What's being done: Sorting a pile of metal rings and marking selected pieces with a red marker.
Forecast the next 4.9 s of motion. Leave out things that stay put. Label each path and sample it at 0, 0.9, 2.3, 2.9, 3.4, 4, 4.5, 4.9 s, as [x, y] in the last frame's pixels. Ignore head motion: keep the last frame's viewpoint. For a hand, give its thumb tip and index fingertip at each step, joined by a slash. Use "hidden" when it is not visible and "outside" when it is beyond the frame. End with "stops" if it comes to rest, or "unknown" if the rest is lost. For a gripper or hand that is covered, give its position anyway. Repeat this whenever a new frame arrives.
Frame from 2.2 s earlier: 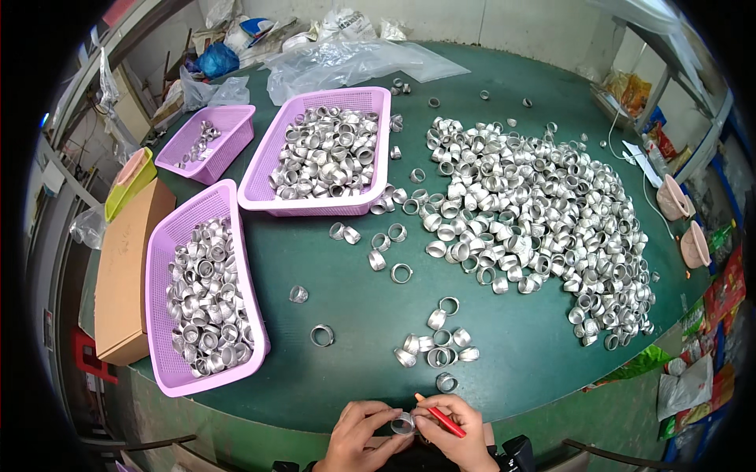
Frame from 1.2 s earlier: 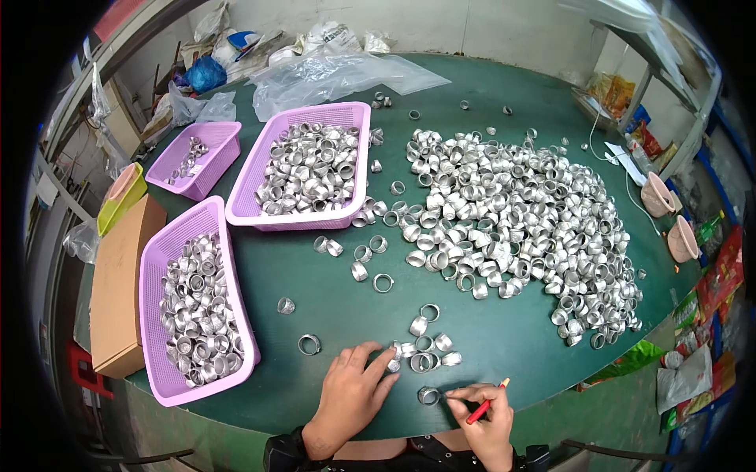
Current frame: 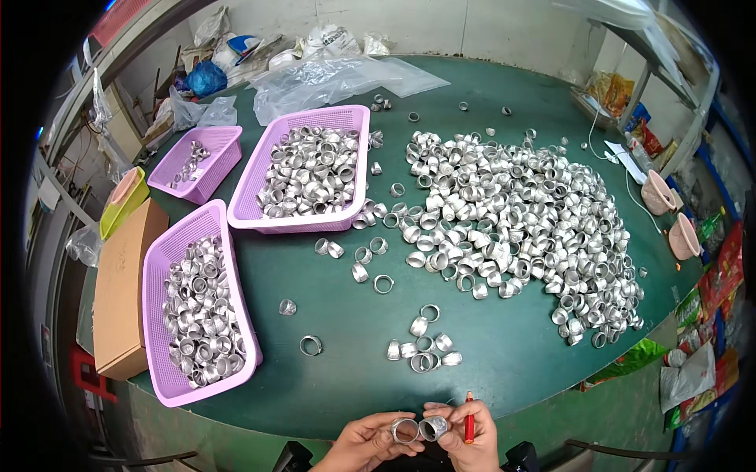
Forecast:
red marker pencil: [469, 419] [455, 443] [506, 408] [512, 404] [514, 404] [515, 403] [516, 389] [526, 374]
silver metal ring: [433, 427] [399, 447] hidden hidden hidden hidden hidden hidden
silver metal ring: [405, 431] [384, 447] hidden hidden hidden hidden hidden hidden
silver metal ring: [311, 346] [311, 346] hidden [298, 354] [318, 391] hidden hidden hidden
silver metal ring: [287, 307] [287, 307] hidden hidden [287, 285] [329, 353] hidden hidden
silver metal ring: [383, 284] [383, 284] [383, 284] [383, 284] [383, 284] [383, 284] [383, 284] [412, 284]
handful of silver metal rings: [352, 254] [352, 254] [352, 254] [352, 254] [352, 254] [352, 254] [352, 254] [401, 274]
left hand: [386, 435]/[412, 415] [377, 433]/[404, 414] [295, 310]/[289, 305] [289, 360]/[284, 336] [299, 304]/[294, 302] [341, 364]/[319, 342] [358, 303]/[336, 285] [408, 279]/[399, 258]
right hand: [439, 437]/[450, 415] [400, 463]/[428, 444] [467, 423]/[484, 421] [477, 418]/[491, 417] [482, 414]/[495, 414] [482, 412]/[494, 413] [485, 406]/[494, 410] [501, 391]/[509, 395]

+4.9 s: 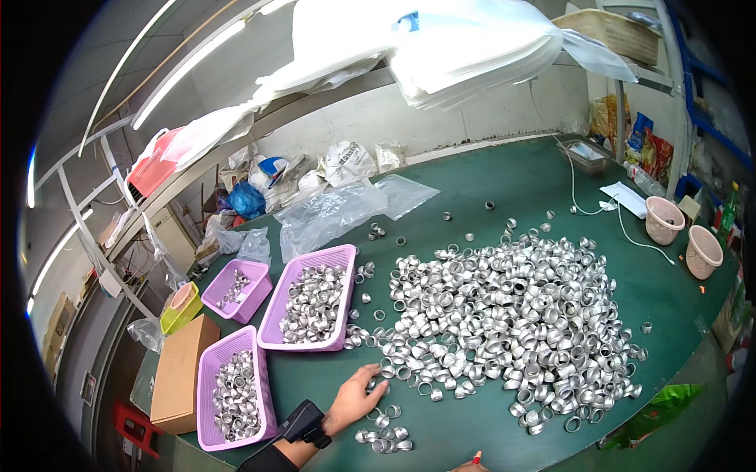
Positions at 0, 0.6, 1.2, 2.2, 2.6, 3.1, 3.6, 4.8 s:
red marker pencil: [476, 460] [471, 469] [489, 455] [508, 448] [504, 443] [506, 437] [517, 440] [422, 430]
left hand: [384, 384]/[380, 368] [410, 389]/[412, 378] outside outside outside outside [378, 455]/[373, 453] unknown
right hand: outside [450, 466]/outside [474, 447]/[476, 456] [492, 448]/[496, 454] [483, 442]/[491, 448] [487, 433]/[492, 441] [500, 435]/[504, 445] [411, 445]/[409, 433]

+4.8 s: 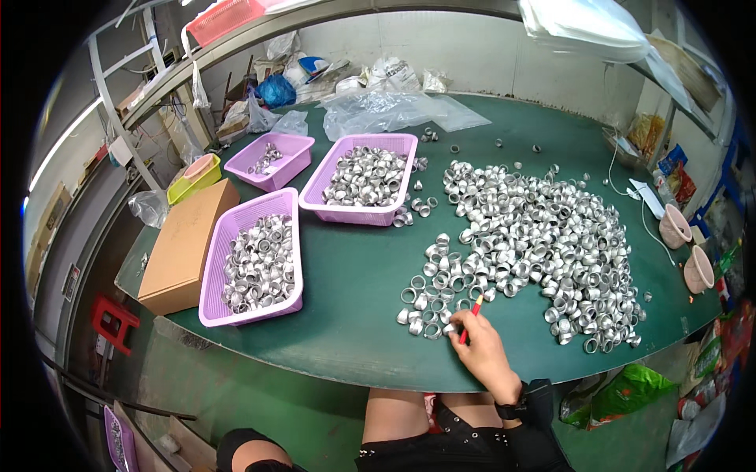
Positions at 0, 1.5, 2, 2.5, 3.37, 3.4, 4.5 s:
red marker pencil: [470, 320] [507, 355] [508, 364] [495, 364] [490, 371] [488, 372] [481, 381]
silver metal ring: [432, 330] [413, 355] [447, 368] [448, 362] [417, 352] stops
silver metal ring: [450, 329] [476, 354] [465, 372] [466, 373] [470, 374] [468, 376] [446, 374]
left hand: outside [419, 372]/[418, 349] [444, 385]/[445, 359] [435, 364]/[449, 354] [463, 380]/[467, 352] [463, 374]/[469, 351] [446, 387]/[445, 369]
right hand: [454, 335]/[457, 321] [474, 366]/[491, 356] [469, 386]/[485, 370] [472, 380]/[479, 368] [481, 374]/[473, 368] [479, 376]/[471, 370] [461, 377]/[468, 375]

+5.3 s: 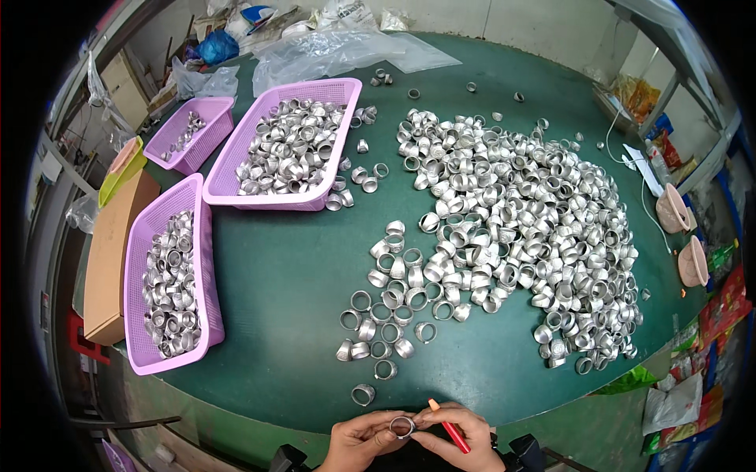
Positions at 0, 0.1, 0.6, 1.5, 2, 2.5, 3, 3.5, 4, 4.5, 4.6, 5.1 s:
red marker pencil: [449, 426] [448, 427] [455, 423] [442, 429] [452, 407] [410, 406] [430, 397] [442, 395] [460, 413] [458, 408] [465, 406] [458, 418]
silver metal ring: [363, 394] [363, 394] [363, 394] [363, 394] [363, 394] [381, 404] [404, 399] [413, 398] [410, 421] [420, 416] [424, 410] [418, 419]
silver metal ring: [402, 426] [402, 425] [402, 423] [401, 418] [154, 325] hidden hidden hidden hidden hidden hidden hidden
silver metal ring: [344, 350] [344, 350] [344, 350] [344, 350] [344, 350] [344, 350] [346, 348] [357, 397] [389, 424] [393, 418] [390, 413] [392, 426]
left hand: [393, 433]/[399, 412] [394, 430]/[399, 411] [402, 433]/[398, 416] [398, 429]/[396, 414] [173, 333]/[156, 322] [375, 413]/[371, 398] [343, 360]/[332, 352] [369, 403]/[352, 379] [389, 434]/[384, 412] [387, 428]/[385, 400] [392, 428]/[383, 400] [396, 430]/[389, 408]
right hand: [416, 436]/[425, 416] [414, 436]/[425, 415] [423, 426]/[429, 414] [416, 426]/[424, 422] [426, 407]/[419, 395] [396, 415]/[391, 397] [405, 410]/[413, 389] [410, 411]/[416, 391] [412, 434]/[427, 412] [425, 428]/[436, 404] [423, 428]/[437, 403] [415, 431]/[431, 415]

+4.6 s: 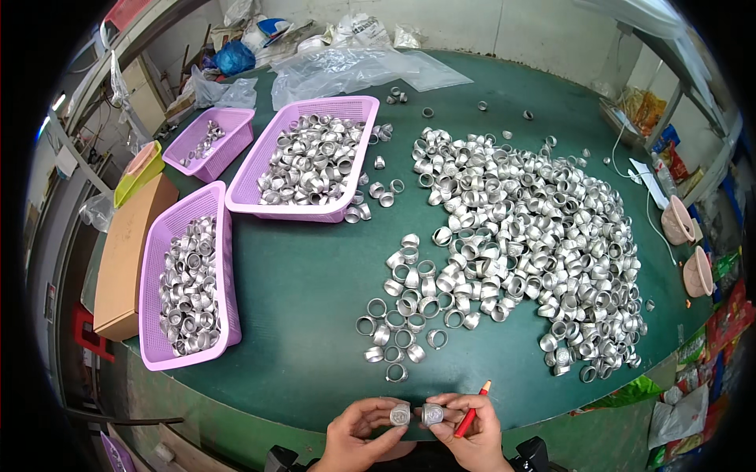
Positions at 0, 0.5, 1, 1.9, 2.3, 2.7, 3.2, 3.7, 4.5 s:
red marker pencil: [472, 409] [466, 420] [444, 397] [476, 402] [470, 416] [467, 417] [471, 418] [471, 427] [498, 413]
silver metal ring: [432, 413] [426, 421] [359, 415] [379, 421] [387, 423] [394, 426] [388, 430] [389, 447] hidden
silver metal ring: [400, 414] [402, 427] [350, 421] [369, 430] [377, 434] [383, 432] [381, 441] [384, 452] hidden
silver metal ring: [374, 354] [374, 354] [374, 354] [385, 387] [412, 420] [418, 425] [412, 425] [408, 425] hidden
silver metal ring: [397, 373] [397, 373] [397, 373] [451, 402] [436, 420] [441, 423] [435, 422] [406, 441] hidden
left hand: [401, 430]/[393, 403] [405, 433]/[400, 410] [382, 421]/[382, 411] [391, 403]/[374, 382] [409, 431]/[402, 409] [409, 434]/[420, 419] [412, 434]/[408, 417] [395, 426]/[416, 416] [373, 264]/[369, 230]
right hand: [431, 430]/[445, 406] [423, 434]/[440, 417] [409, 406]/[415, 396] [454, 417]/[454, 397] [434, 432]/[439, 407] [441, 434]/[440, 409] [431, 433]/[445, 411] [417, 454]/[442, 429] [475, 416]/[479, 417]

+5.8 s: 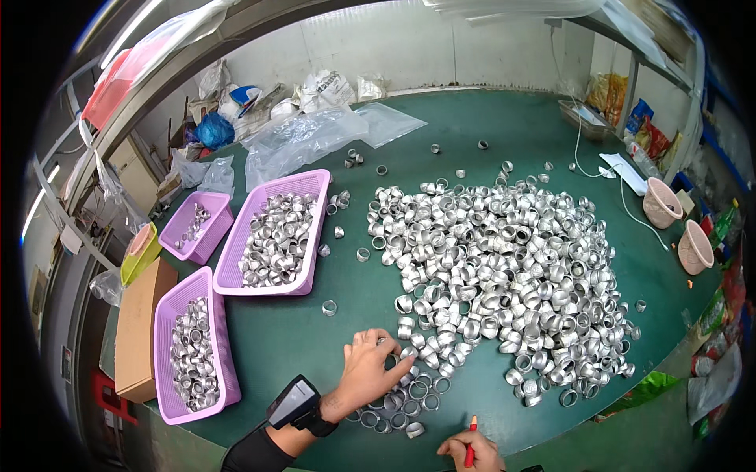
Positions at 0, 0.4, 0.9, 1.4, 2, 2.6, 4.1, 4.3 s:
red marker pencil: [471, 442] [449, 442] [445, 445] [450, 454] [441, 457] [448, 458] [477, 439] [485, 437]
silver metal ring: [415, 430] [415, 445] [421, 444] [410, 460] [408, 469] [409, 466] hidden hidden
silver metal ring: hidden [370, 425] [370, 444] [378, 458] [388, 467] [390, 467] hidden hidden
left hand: [412, 364]/[399, 360] [369, 432]/[365, 420] [368, 458]/[372, 450] [385, 467]/[374, 448] outside/[384, 456] outside/[383, 455] [149, 268]/[148, 263] [185, 305]/[191, 294]
right hand: [445, 446]/[451, 444] [423, 452]/[431, 444] [422, 456]/[429, 446] [412, 471]/[421, 457] outside/[418, 462] outside/[420, 459] [442, 459]/[451, 441] [450, 457]/[460, 440]

